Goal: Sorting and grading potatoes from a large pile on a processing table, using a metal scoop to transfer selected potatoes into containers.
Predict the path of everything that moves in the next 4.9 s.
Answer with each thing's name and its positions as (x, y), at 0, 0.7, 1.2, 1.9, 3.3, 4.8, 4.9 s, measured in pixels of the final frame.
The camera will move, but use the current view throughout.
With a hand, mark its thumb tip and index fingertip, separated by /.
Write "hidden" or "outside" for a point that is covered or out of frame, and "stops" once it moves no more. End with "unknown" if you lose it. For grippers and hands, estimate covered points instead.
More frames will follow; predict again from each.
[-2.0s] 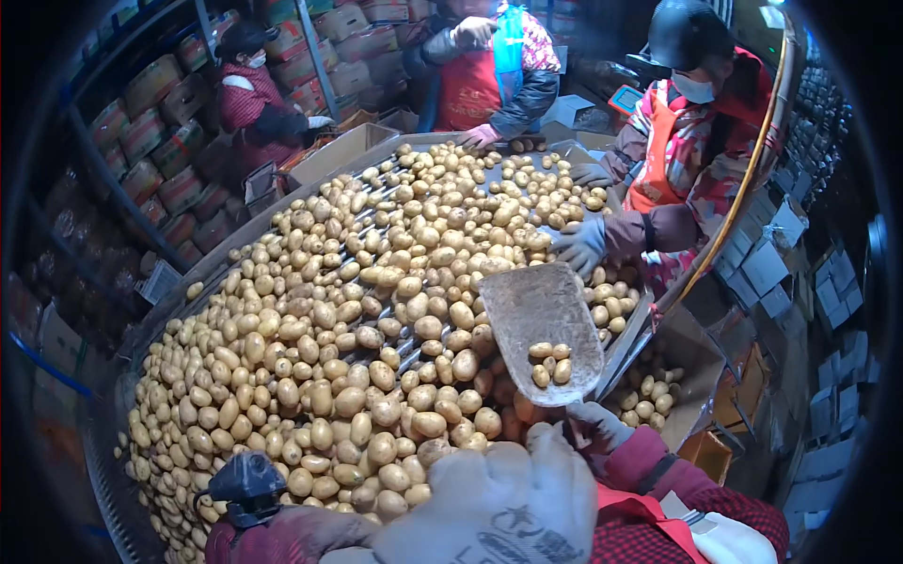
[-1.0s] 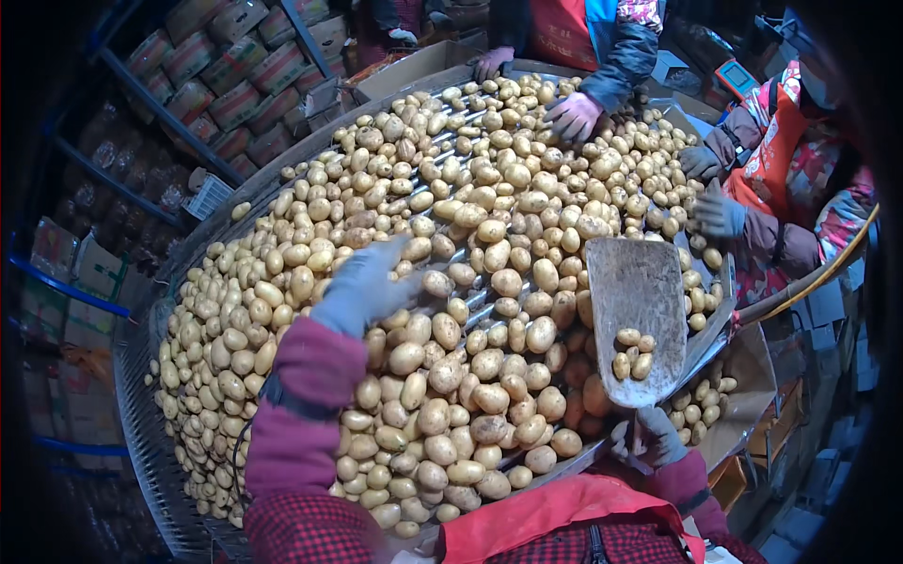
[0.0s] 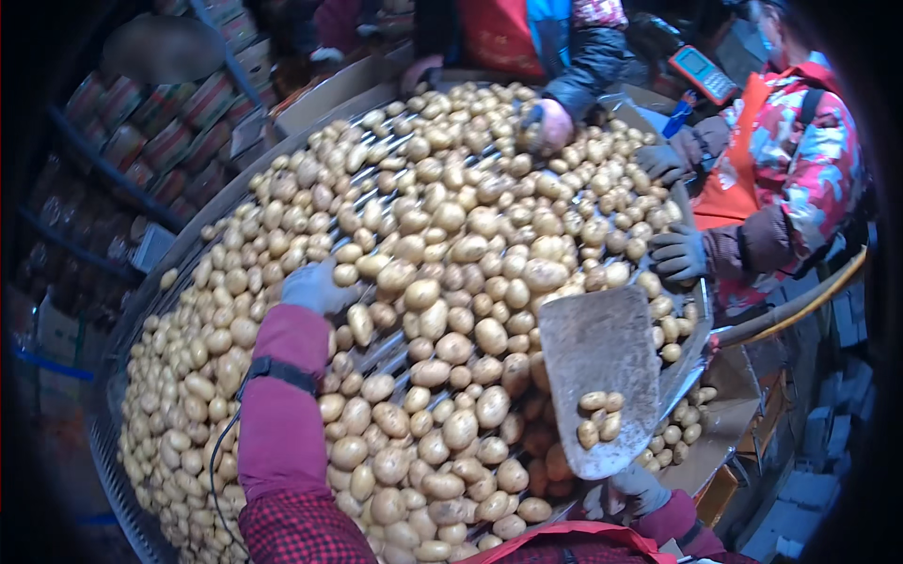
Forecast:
left hand: (361, 296)/(335, 263) (354, 303)/(343, 275) (360, 324)/(348, 307) (419, 301)/(416, 275) (517, 359)/(516, 310) (313, 337)/(292, 326) (338, 337)/(317, 324)
right hand: (616, 468)/(599, 494) (606, 463)/(578, 464) (618, 465)/(588, 475) (602, 473)/(602, 503) (611, 474)/(593, 495) (625, 468)/(613, 499) (627, 465)/(616, 498)

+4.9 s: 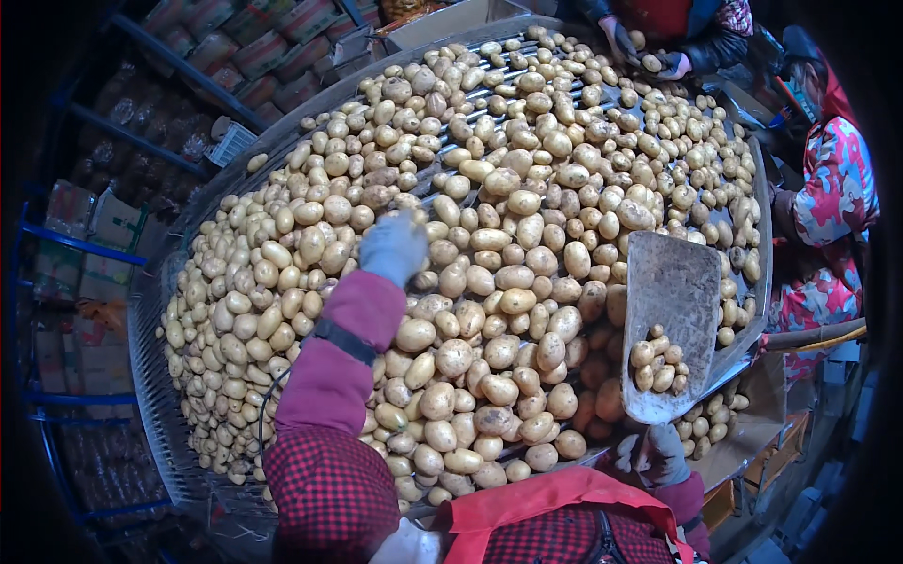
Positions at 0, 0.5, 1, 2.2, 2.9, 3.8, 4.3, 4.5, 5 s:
left hand: (425, 231)/(405, 217) (465, 272)/(457, 246) (431, 241)/(414, 205) (630, 289)/(621, 219) (429, 245)/(422, 223) (468, 285)/(452, 270) (522, 276)/(504, 219) (366, 305)/(332, 267) (477, 302)/(458, 262)
right hand: (661, 426)/(641, 459) (657, 426)/(641, 459) (655, 428)/(641, 463) (638, 430)/(631, 463) (649, 427)/(637, 463) (650, 424)/(628, 451) (654, 422)/(638, 458) (656, 424)/(638, 460) (660, 428)/(626, 443)

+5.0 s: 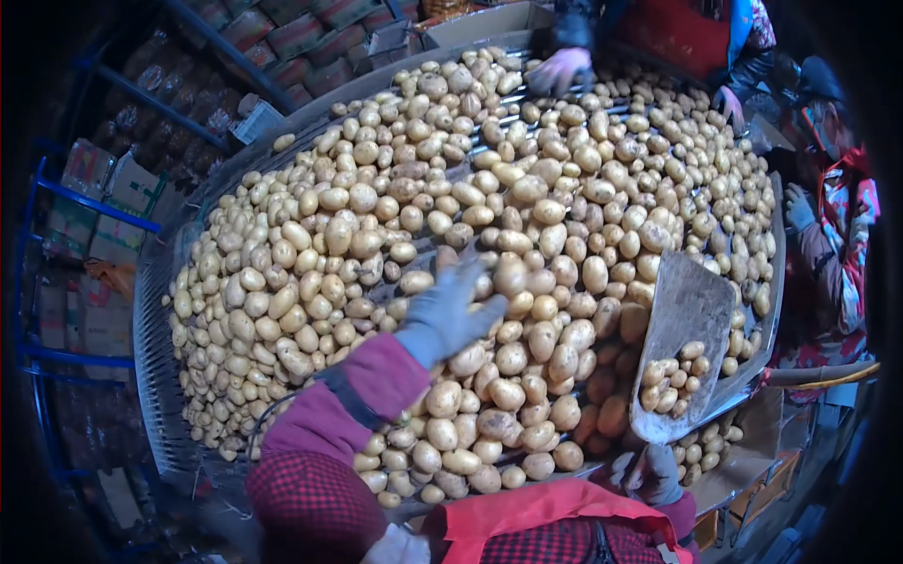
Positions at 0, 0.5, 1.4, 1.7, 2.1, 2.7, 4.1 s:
metal scoop: (686, 345) (686, 344) (665, 349) (670, 346) (669, 346) (668, 344) (662, 336)
left hand: (492, 306)/(477, 263) (450, 286)/(451, 258) (388, 280)/(393, 267) (388, 274)/(392, 262) (393, 275)/(394, 260) (393, 270)/(397, 257) (536, 276)/(551, 246)
right hand: (657, 449)/(622, 460) (656, 450)/(629, 474) (641, 455)/(620, 454) (645, 450)/(630, 480) (642, 448)/(625, 474) (640, 445)/(621, 463) (638, 438)/(621, 476)

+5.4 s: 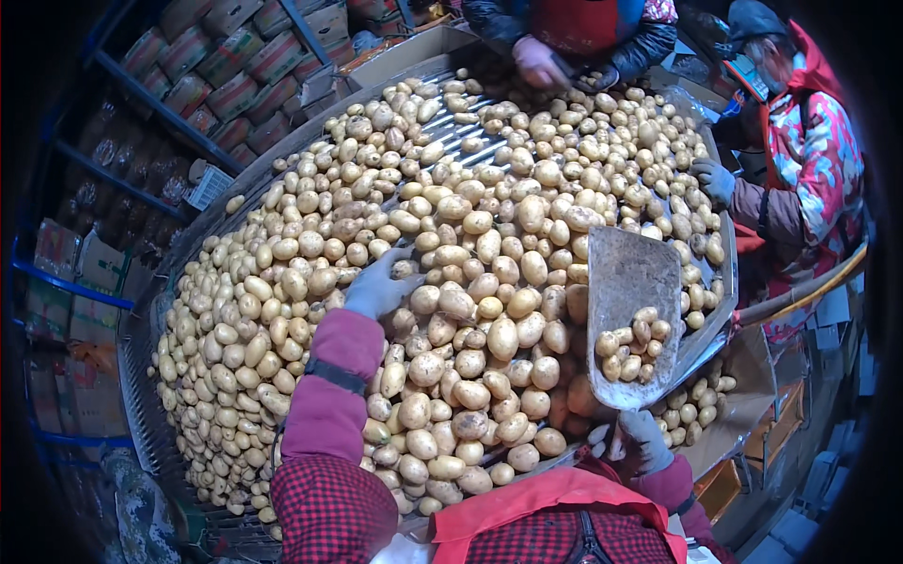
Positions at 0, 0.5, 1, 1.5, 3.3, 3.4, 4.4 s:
metal scoop: (634, 314) (633, 316) (626, 314) (649, 329) outside outside outside
bunch of small potatoes: (632, 347) (631, 349) (630, 346) (653, 362) outside outside outside
left hand: (423, 279)/(406, 254) (430, 267)/(426, 229) (470, 320)/(464, 275) (457, 312)/(449, 278) (530, 284)/(527, 252) (533, 285)/(529, 252) (540, 282)/(539, 248)
right hand: (626, 408)/(616, 449) (625, 411)/(615, 446) (621, 408)/(608, 444) (634, 433)/(609, 459) outside stops

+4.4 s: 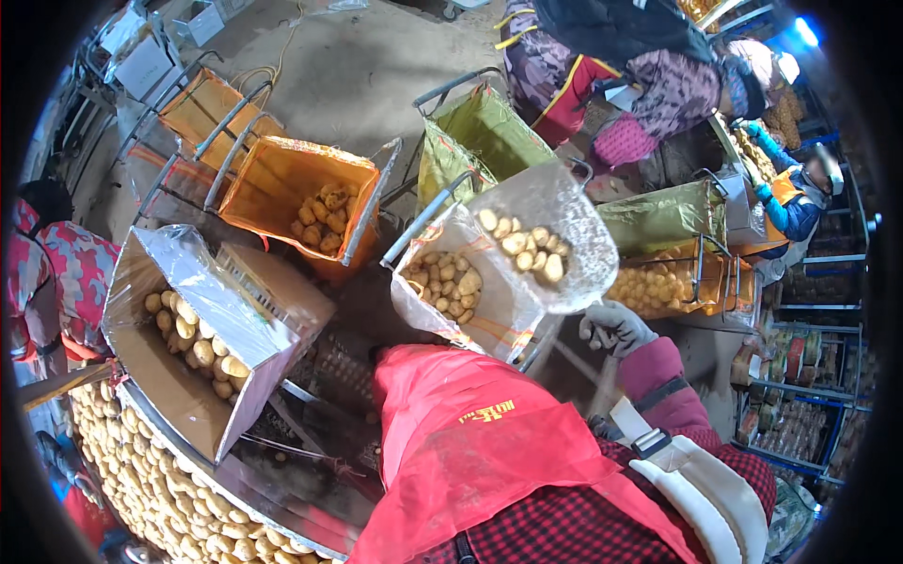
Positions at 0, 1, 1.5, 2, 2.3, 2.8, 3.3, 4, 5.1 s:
metal scoop: (543, 237) (386, 145) (185, 382) (187, 504) (196, 524) (188, 523) (188, 506) stops
pair of brownish potatoes: hidden hidden hidden outside (202, 559) (194, 515) (202, 507) stops
left hand: (220, 529)/(207, 532) outside outside outside outside (328, 559)/outside (224, 548)/(204, 554) outside outside
right hand: (586, 316)/(580, 327) (454, 233)/(453, 236) (284, 412)/(307, 421) (236, 499)/(261, 500) (229, 513)/(253, 515) (208, 511)/(223, 510) (216, 512)/(237, 506) (217, 505)/(237, 504) (212, 503)/(231, 500)

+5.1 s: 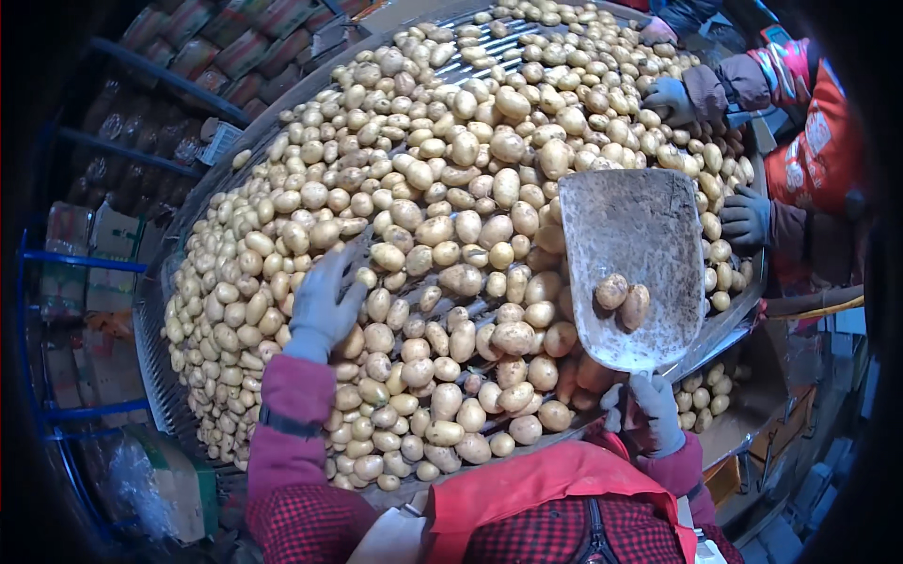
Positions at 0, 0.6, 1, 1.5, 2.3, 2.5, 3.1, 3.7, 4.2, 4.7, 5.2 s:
metal scoop: (634, 268) (634, 266) (625, 262) (629, 266) (604, 277) (604, 278) (597, 270) (597, 280) (601, 279) (603, 278) (610, 276)
pair of brownish potatoes: (622, 299) (623, 297) (616, 296) (619, 298) (596, 309) (595, 310) (587, 306) (597, 325) (601, 321) stops
round blemished potato: hidden hidden hidden hidden (423, 339) (424, 335) (484, 298) (629, 291) stops
oval brownish potato: hidden hidden hidden hidden hidden hidden hidden (453, 178) (461, 196) (600, 276) (602, 286)
left hand: (362, 283)/(350, 246) (452, 349)/(448, 313) (421, 271)/(421, 244) (424, 289)/(420, 247) (441, 352)/(421, 311) (447, 350)/(424, 306) (509, 316)/(490, 261) (452, 211)/(460, 185) (466, 209)/(453, 186) (439, 298)/(413, 229) (389, 409)/(336, 371)
right hand: (637, 378)/(618, 388) (630, 371)/(619, 385) (623, 373)/(599, 394) (630, 370)/(603, 393) (616, 380)/(596, 404) (615, 380)/(595, 404) (596, 386)/(580, 414) (600, 397)/(587, 422) (601, 396)/(592, 424) (607, 387)/(586, 413) (614, 379)/(606, 422)

